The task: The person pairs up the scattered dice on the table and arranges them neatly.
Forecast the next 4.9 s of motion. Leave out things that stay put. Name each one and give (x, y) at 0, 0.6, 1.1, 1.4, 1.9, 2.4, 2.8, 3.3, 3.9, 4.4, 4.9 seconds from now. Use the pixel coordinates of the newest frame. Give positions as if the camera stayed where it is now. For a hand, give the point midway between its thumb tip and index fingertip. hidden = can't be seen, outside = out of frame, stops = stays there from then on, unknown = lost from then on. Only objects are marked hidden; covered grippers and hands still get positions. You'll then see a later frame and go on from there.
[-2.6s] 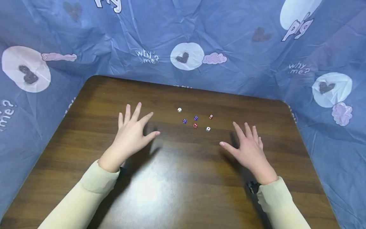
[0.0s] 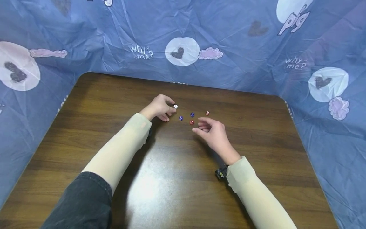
white die: (176, 106) (176, 106) (176, 109) (175, 112) (177, 128) (177, 137) (180, 140) stops
left hand: (175, 108) (175, 108) (176, 111) (175, 114) (177, 129) (177, 138) (180, 141) stops
right hand: (193, 124) (194, 125) (194, 126) (192, 127) (189, 130) (183, 135) (182, 139) stops

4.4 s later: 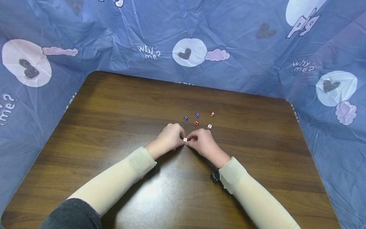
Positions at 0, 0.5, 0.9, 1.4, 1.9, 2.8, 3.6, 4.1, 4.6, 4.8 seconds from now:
white die: (210, 127) (210, 127) (210, 127) (210, 127) (210, 127) (207, 130) (189, 141) stops
right hand: (184, 140) (184, 140) (196, 131) (207, 126) (206, 127) (203, 130) (186, 142) stops

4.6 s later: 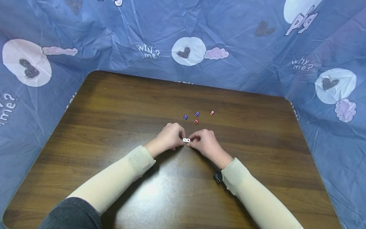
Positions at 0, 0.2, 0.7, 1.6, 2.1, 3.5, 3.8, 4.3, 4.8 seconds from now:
blue die: (186, 117) (186, 117) (186, 117) (186, 117) (186, 117) (186, 121) (185, 127) (185, 130) (185, 132)
left hand: (182, 141) (182, 141) (183, 142) (183, 115) (185, 116) (185, 122) (184, 128) (183, 132) (184, 133)

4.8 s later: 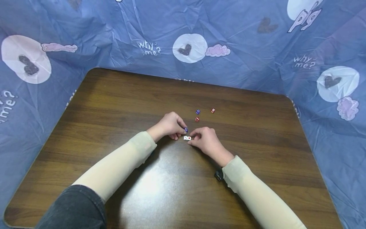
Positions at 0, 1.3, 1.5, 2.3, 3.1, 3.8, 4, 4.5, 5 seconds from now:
blue die: (198, 112) (198, 112) (198, 112) (198, 111) (200, 117) (191, 130) stops
right hand: (187, 139) (196, 112) (195, 112) (195, 113) (197, 118) (188, 131) stops

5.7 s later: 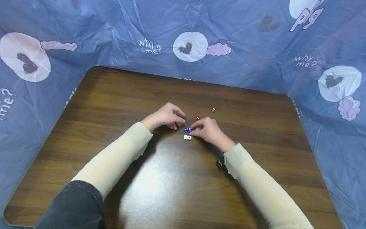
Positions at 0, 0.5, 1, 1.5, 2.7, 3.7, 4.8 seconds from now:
red die: (197, 118) (197, 118) (198, 118) (198, 118) (196, 117) (186, 121) (187, 122)
left hand: (183, 120) (192, 115) (195, 118) (195, 120) (194, 119) (186, 124) (186, 124)
right hand: (188, 130) (188, 131) (188, 131) (188, 131) (188, 130) (188, 130) (195, 124)

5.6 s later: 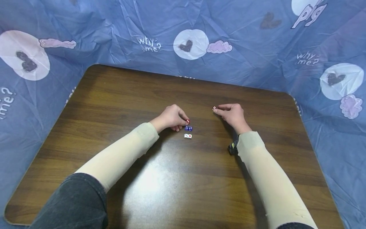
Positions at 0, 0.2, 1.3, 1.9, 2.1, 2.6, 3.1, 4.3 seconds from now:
red die: (214, 108) (214, 108) (214, 108) (212, 111) (208, 113) (199, 119) (193, 122) (191, 122)
right hand: (212, 109) (212, 109) (210, 110) (208, 112) (205, 115) (196, 120) (190, 122) (189, 123)

